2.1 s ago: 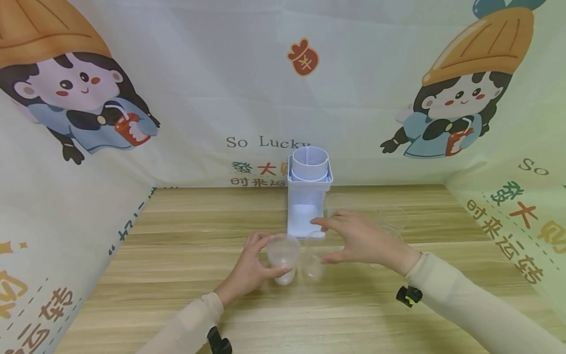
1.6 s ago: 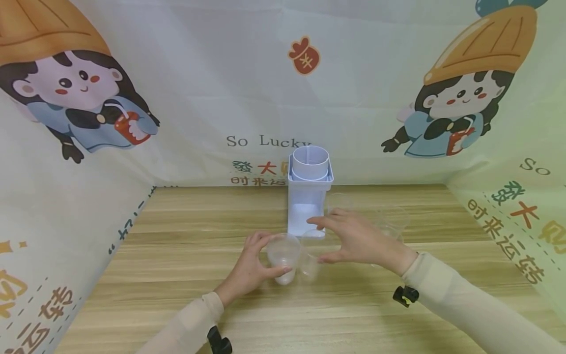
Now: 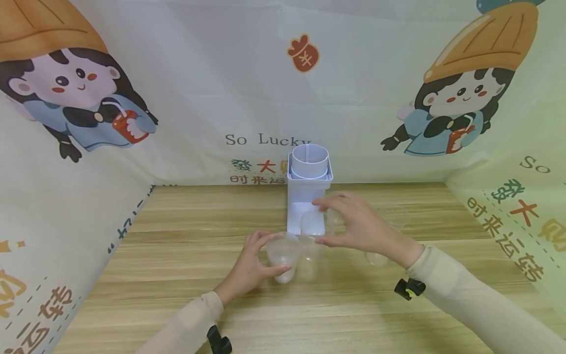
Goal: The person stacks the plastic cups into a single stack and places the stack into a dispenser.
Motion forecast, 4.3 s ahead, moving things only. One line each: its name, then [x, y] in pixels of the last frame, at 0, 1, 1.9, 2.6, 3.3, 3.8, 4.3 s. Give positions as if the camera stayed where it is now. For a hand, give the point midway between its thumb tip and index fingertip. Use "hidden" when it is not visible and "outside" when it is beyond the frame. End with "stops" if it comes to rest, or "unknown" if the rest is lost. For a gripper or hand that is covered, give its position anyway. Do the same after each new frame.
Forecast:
clear plastic cup: [312, 243] [306, 228] [290, 228] [287, 235] [284, 245] [283, 251] [283, 253]
right hand: [306, 219] [302, 207] [284, 214] [280, 222] [277, 230] [275, 234] [274, 236]

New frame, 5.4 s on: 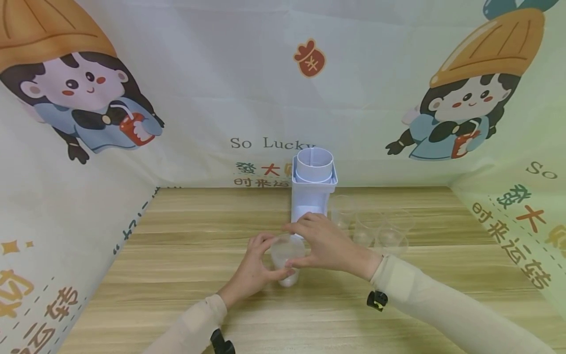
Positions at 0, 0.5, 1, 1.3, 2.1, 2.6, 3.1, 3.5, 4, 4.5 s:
right hand: [278, 242] [278, 242] [282, 235] [292, 226] [336, 208] [351, 208] [352, 210] [352, 210] [351, 211] [347, 214]

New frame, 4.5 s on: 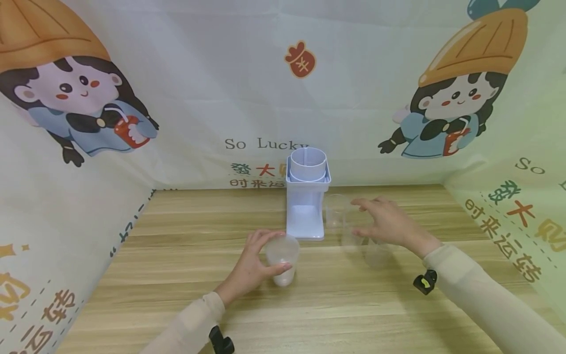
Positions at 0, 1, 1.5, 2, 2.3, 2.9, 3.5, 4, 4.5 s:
clear plastic cup: [355, 230] [341, 241] [336, 244] [329, 251] [326, 253] [321, 255] [315, 255] [312, 253] [313, 247]
right hand: [341, 213] [330, 222] [323, 224] [316, 231] [315, 234] [310, 236] [305, 235] [304, 232] [305, 225]

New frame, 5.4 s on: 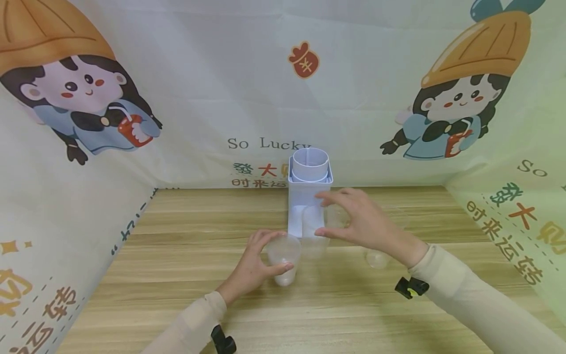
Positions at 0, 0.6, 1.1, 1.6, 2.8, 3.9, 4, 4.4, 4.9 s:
clear plastic cup: [313, 235] [306, 229] [299, 227] [292, 227] [286, 242] [284, 252] stops
right hand: [307, 213] [302, 208] [293, 209] [286, 211] [279, 225] [276, 236] stops

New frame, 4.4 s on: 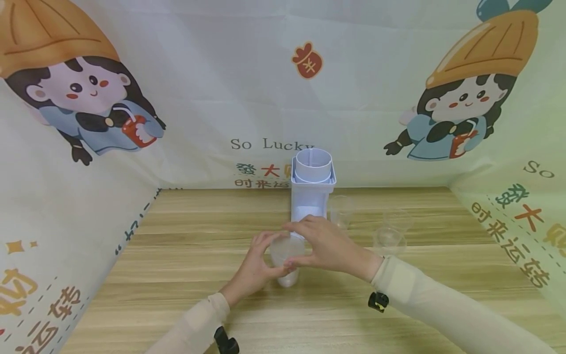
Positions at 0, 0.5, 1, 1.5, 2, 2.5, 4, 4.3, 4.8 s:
right hand: [277, 240] [277, 241] [277, 241] [277, 242] [281, 241] [293, 240] [330, 223] [332, 213] [334, 203]

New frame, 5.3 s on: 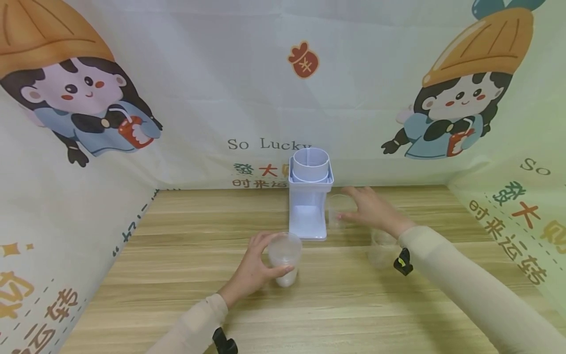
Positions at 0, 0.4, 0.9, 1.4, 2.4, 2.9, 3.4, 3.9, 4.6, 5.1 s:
clear plastic cup: [339, 211] [338, 212] [339, 211] [339, 212] [348, 211] [351, 214] [351, 222] [349, 231] [346, 245] [339, 252]
right hand: [329, 199] [329, 199] [328, 199] [328, 198] [337, 196] [340, 199] [339, 205] [338, 213] [334, 226] [329, 231]

